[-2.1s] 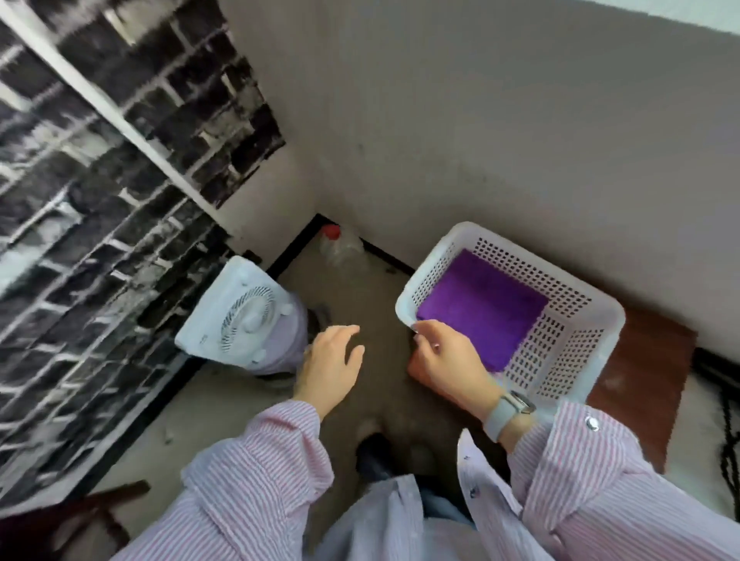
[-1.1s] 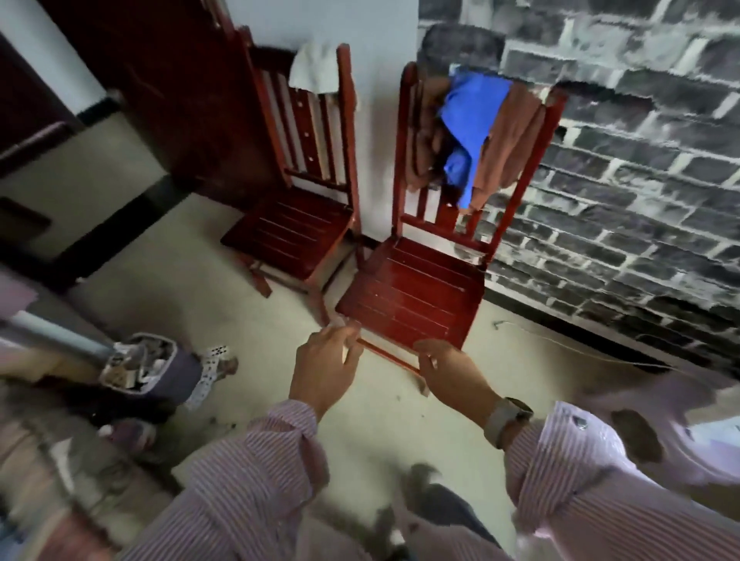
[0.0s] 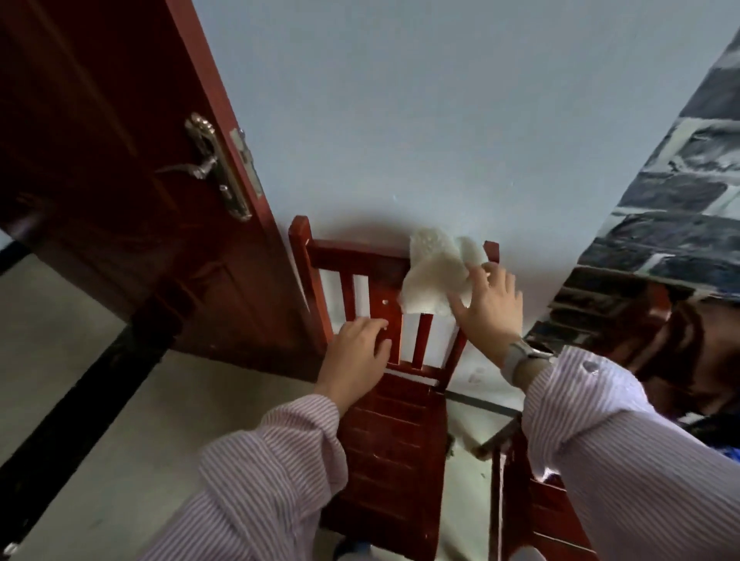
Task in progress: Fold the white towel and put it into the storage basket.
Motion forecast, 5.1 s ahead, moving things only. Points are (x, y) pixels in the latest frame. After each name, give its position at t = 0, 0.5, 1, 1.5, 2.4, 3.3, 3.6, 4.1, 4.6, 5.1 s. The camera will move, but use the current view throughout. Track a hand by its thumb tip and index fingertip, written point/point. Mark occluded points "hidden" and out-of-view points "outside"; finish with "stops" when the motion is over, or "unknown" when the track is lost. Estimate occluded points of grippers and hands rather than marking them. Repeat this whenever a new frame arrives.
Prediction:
white towel: (439, 272) (444, 313) (462, 480) (470, 512) (424, 330) (422, 400) (410, 423) (378, 410) (368, 419) (363, 473)
left hand: (387, 332)/(387, 312) (428, 347)/(453, 306) (494, 396)/(486, 424) (481, 414)/(478, 420) (355, 265)/(348, 271) (339, 320)/(350, 314) (329, 348)/(340, 339) (322, 348)/(329, 349) (290, 420)/(306, 412) (271, 506)/(284, 511)
right hand: (452, 291)/(467, 264) (458, 334)/(456, 338) (495, 465)/(500, 461) (481, 436)/(487, 476) (463, 396)/(519, 370) (550, 439)/(534, 409) (524, 466)/(517, 449) (473, 411)/(475, 410) (427, 491)/(426, 485) outside

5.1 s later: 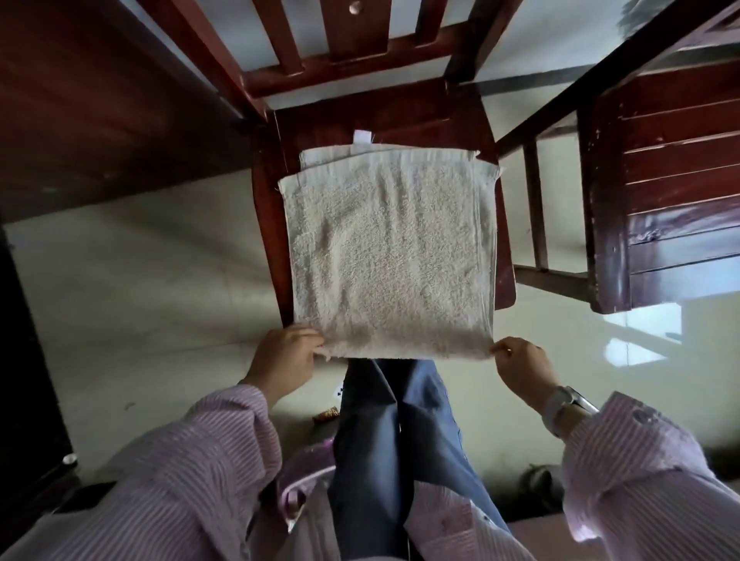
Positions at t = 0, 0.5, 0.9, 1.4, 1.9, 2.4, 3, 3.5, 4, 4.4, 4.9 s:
white towel: (393, 254) (395, 247) (392, 247) (401, 237) (400, 249) (400, 247) (410, 251) outside (451, 204) (437, 51) (395, 246)
left hand: (300, 355)/(319, 349) (302, 203)/(300, 177) (299, 181)/(292, 168) (327, 211)/(324, 212) (315, 153)/(315, 151) (319, 153)/(320, 149) (289, 166)/(287, 154) outside (200, 84)/(198, 74) (199, 162)/(194, 157) (302, 301)/(307, 298)
right hand: (503, 352)/(488, 350) (473, 200)/(466, 185) (456, 153)/(463, 139) (485, 222)/(485, 227) (495, 163)/(490, 162) (479, 169)/(476, 167) (563, 180)/(556, 175) outside outside/(729, 42) outside/(723, 50) (525, 286)/(514, 290)

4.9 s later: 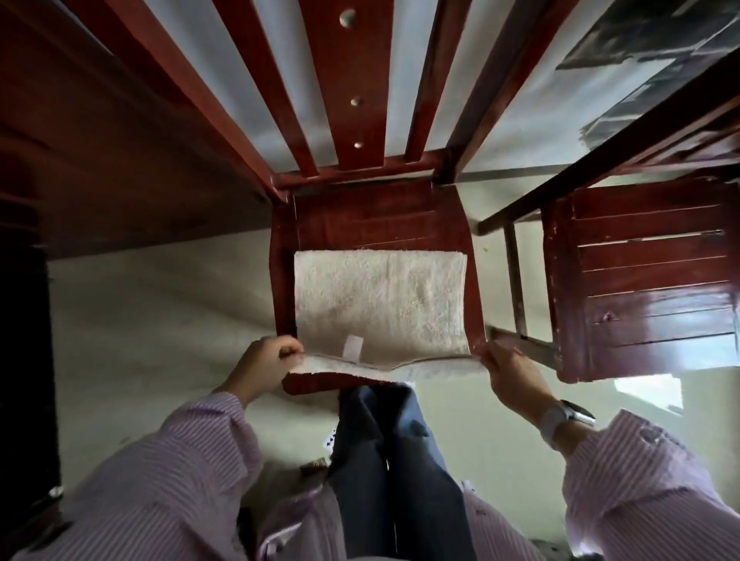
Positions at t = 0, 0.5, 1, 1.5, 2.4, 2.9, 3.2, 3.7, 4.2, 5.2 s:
white towel: (382, 312) (380, 295) (381, 293) (376, 291) (377, 289) (377, 288) (377, 288) (377, 288) (379, 289) (365, 278)
left hand: (299, 355)/(303, 352) (295, 255)/(301, 248) (298, 245)/(300, 243) (341, 262)/(346, 247) (343, 243)/(339, 244) (339, 250)/(342, 236) (348, 280)/(348, 253) (355, 290)/(348, 260) (394, 323)/(399, 290) (348, 264)/(356, 259)
right hand: (488, 355)/(479, 358) (463, 254)/(460, 255) (462, 246)/(460, 244) (400, 269)/(394, 253) (398, 239)/(398, 242) (389, 263)/(384, 247) (379, 275)/(373, 251) (414, 292)/(412, 266) (465, 317)/(468, 321) (358, 300)/(359, 287)

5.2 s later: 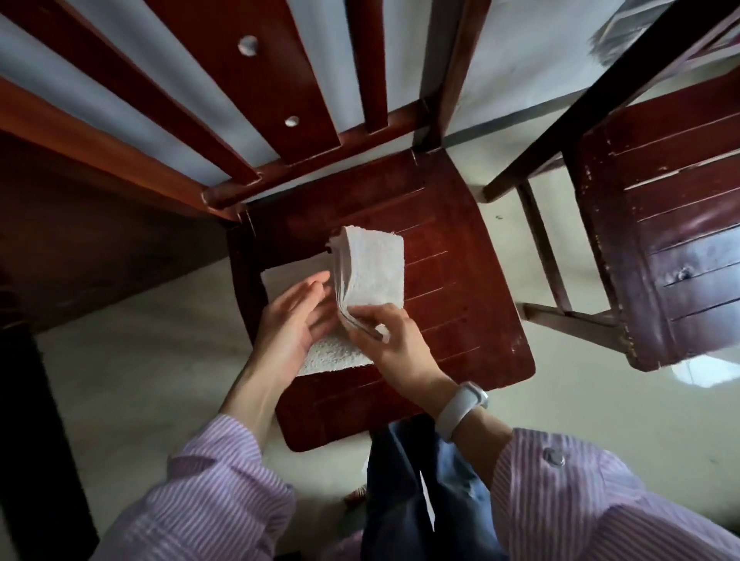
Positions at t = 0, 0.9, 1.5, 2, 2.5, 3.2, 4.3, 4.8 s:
white towel: (347, 301) (326, 312) (319, 310) (318, 314) (365, 294) stops
left hand: (322, 285)/(333, 275) (289, 305)/(284, 300) (264, 299)/(262, 299) (304, 301)/(296, 259) (316, 321)/(298, 298) (320, 280)/(301, 271) (379, 307)/(367, 266) (314, 282)/(299, 274)
right hand: (346, 330)/(344, 311) (342, 328)/(326, 297) (324, 334)/(312, 305) (353, 331)/(378, 316) (402, 259)/(430, 229) (421, 278)/(434, 274) (394, 302)/(386, 265) (416, 274)/(412, 291)

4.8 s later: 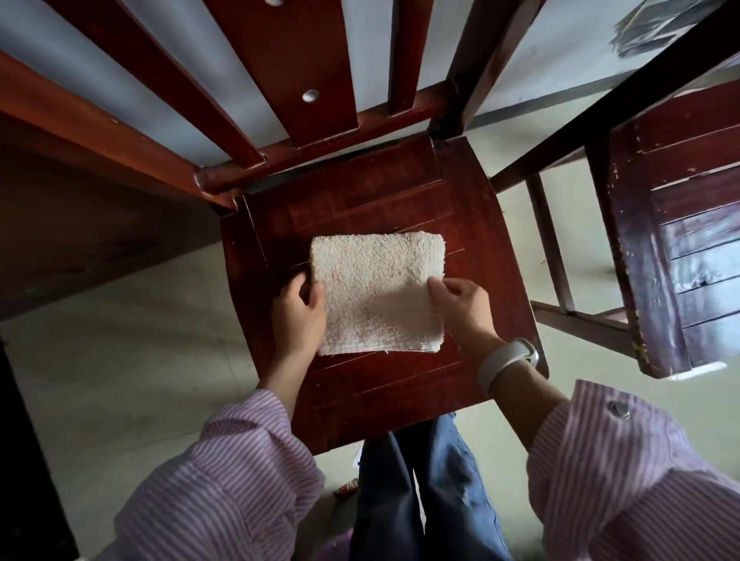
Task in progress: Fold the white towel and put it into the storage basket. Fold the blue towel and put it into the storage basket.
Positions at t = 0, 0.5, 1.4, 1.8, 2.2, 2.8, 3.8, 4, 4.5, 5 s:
white towel: (377, 293) (394, 296) hidden hidden hidden outside outside stops
left hand: (319, 279)/(300, 269) (341, 280)/(340, 274) unknown
right hand: (431, 273)/(426, 292) (459, 286)/(457, 284) unknown

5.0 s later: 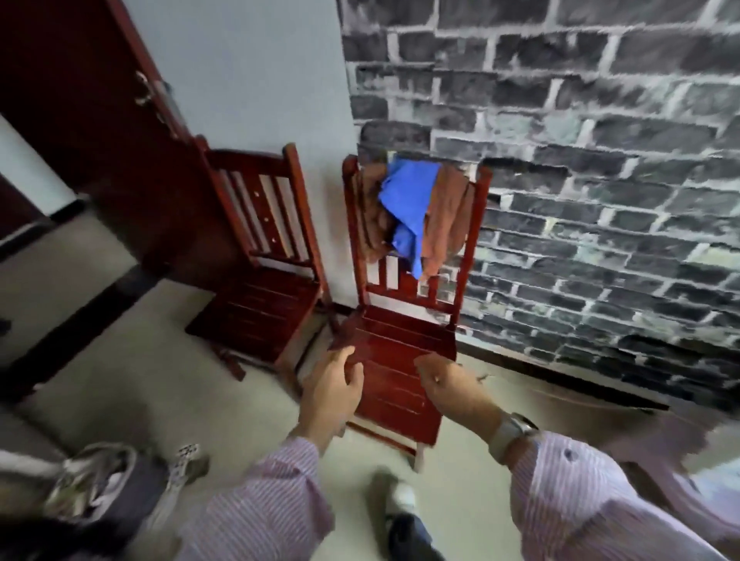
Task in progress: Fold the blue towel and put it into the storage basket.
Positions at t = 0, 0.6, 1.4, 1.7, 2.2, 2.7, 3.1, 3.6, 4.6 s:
blue towel: (408, 208) (409, 214) (434, 61) (477, 141) (592, 150) (594, 252) (533, 204) (436, 292) (413, 183)
left hand: (357, 361)/(351, 343) (332, 196)/(334, 189) (421, 44)/(427, 25) (456, 81)/(461, 92) (601, 4)/(600, 1) (588, 113)/(589, 122) (529, 62)/(532, 67) (386, 239)/(388, 238) (371, 89)/(374, 88)
right hand: (419, 361)/(413, 362) (398, 187)/(406, 163) outside (625, 89)/(599, 79) outside outside (725, 185)/(709, 169) (513, 310)/(505, 318) (534, 136)/(528, 145)

